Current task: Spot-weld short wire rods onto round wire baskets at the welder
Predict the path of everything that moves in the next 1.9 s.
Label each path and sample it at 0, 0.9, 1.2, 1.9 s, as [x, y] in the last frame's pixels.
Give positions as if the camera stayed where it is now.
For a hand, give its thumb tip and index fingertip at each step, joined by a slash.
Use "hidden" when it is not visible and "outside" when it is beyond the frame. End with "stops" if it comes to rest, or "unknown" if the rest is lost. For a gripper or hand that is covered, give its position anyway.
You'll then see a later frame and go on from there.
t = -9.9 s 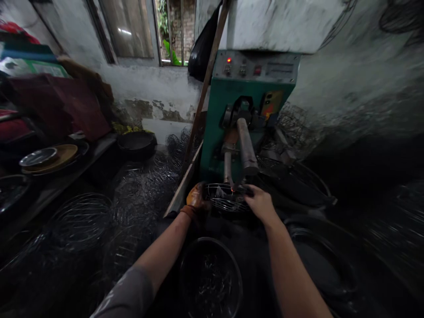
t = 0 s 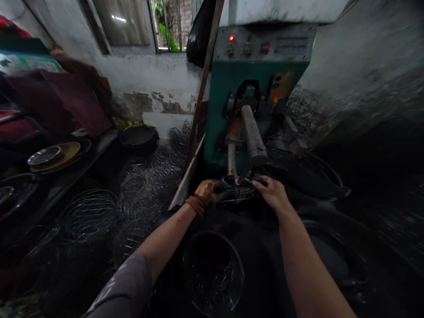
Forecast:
right hand: [253, 182]/[252, 181] [254, 202]/[253, 202] [255, 202]/[253, 203] [251, 204]/[250, 204]

